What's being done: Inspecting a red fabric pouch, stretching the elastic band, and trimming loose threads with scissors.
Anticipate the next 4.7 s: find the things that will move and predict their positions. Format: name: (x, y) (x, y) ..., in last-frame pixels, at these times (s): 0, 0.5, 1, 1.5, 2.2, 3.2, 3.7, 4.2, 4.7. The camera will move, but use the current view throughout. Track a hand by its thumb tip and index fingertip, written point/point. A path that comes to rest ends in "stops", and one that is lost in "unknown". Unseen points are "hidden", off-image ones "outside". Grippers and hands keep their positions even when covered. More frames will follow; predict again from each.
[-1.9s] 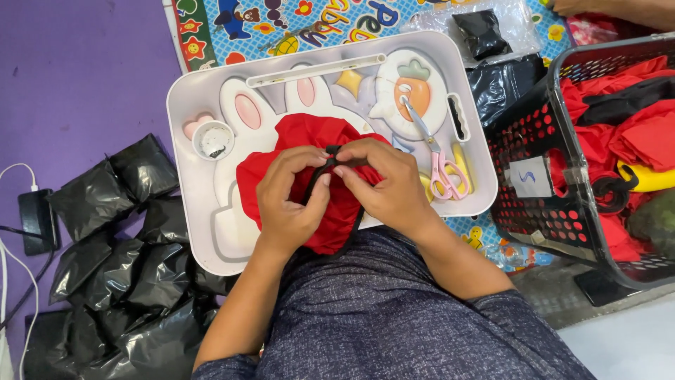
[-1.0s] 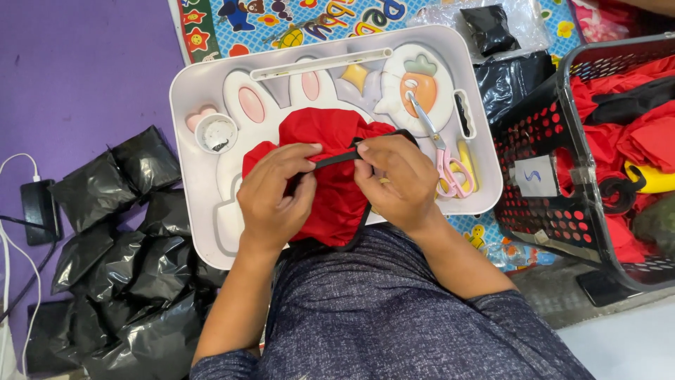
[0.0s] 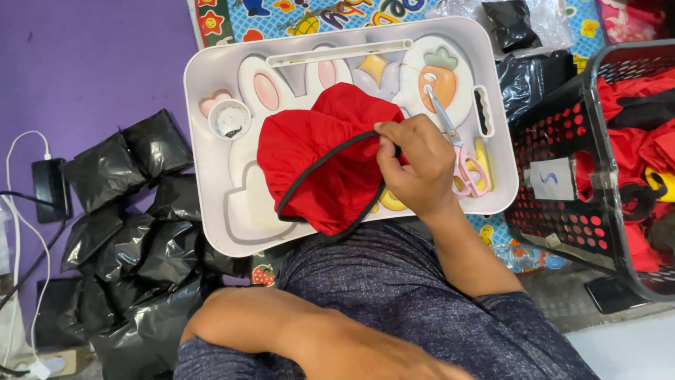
red fabric pouch with black trim: (329, 156) (340, 149) (336, 142) (329, 142) (316, 179) (328, 155) (322, 138) (322, 142) (321, 149)
left hand: outside/(451, 363) (407, 334)/(410, 304) (240, 124)/(240, 152) (233, 124)/(232, 151) (222, 126)/(239, 137) (289, 139)/(279, 147) (210, 116)/(215, 146) (245, 127)/(226, 144) (234, 145)/(224, 160)
right hand: (384, 133)/(377, 125) (395, 129)/(399, 128) (413, 128)/(413, 140) (426, 131)/(426, 146) (407, 132)/(399, 131) (364, 135)/(366, 131) (428, 107)/(424, 116) (375, 125)/(390, 107) (411, 106)/(413, 109)

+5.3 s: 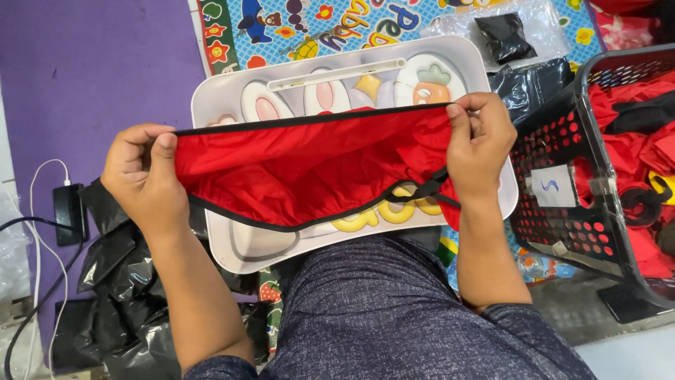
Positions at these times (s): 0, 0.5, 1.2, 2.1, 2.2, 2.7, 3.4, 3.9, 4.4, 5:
red fabric pouch with black trim: (316, 167) (342, 158) (328, 146) (312, 145) (310, 146) (313, 142) (307, 149) (304, 147) (302, 151) (299, 154)
left hand: (169, 133)/(165, 133) (279, 162)/(288, 167) (245, 147)/(281, 128) (304, 162)/(278, 135) (305, 160)/(277, 134) (325, 156)/(316, 135) (350, 171)/(344, 152) (342, 161)/(336, 159) (346, 173)/(338, 170) (345, 173)/(342, 180)
right hand: (455, 110)/(457, 109) (391, 127)/(398, 128) (381, 154)/(379, 161) (347, 178)/(358, 166) (356, 169)/(359, 169) (370, 164)/(375, 165) (370, 174)/(367, 154) (348, 187)/(347, 171) (350, 185)/(353, 165) (363, 171)/(361, 178)

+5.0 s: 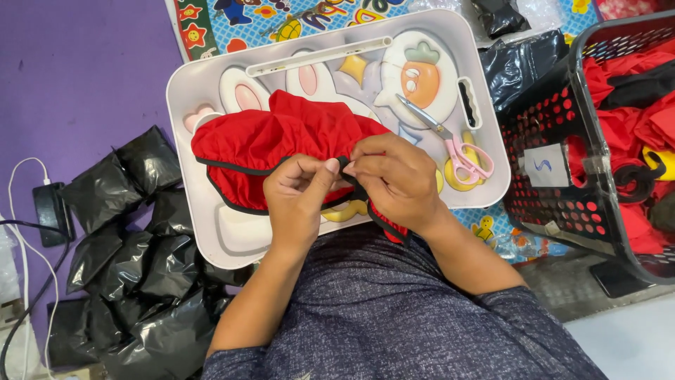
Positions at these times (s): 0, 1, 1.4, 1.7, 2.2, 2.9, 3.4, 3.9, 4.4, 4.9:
red fabric pouch with black trim: (283, 146) (287, 148) (288, 147) (278, 151) (273, 157) (279, 159) (281, 159) (284, 160) (293, 159) (291, 161)
left hand: (334, 163)/(331, 171) (300, 152)/(312, 171) (311, 157)/(310, 147) (356, 171)/(345, 146) (350, 166)/(338, 150) (347, 164)/(332, 149) (346, 165)/(331, 144) (355, 166)/(344, 136) (312, 136)/(298, 116) (307, 135)/(288, 121)
right hand: (351, 162)/(349, 170) (367, 158)/(361, 168) (367, 156)/(359, 161) (351, 165)/(346, 167) (349, 150)/(349, 154) (363, 126)/(360, 135) (354, 140)/(354, 145) (359, 134)/(360, 143) (469, 157)/(483, 145) (469, 170)/(479, 154)

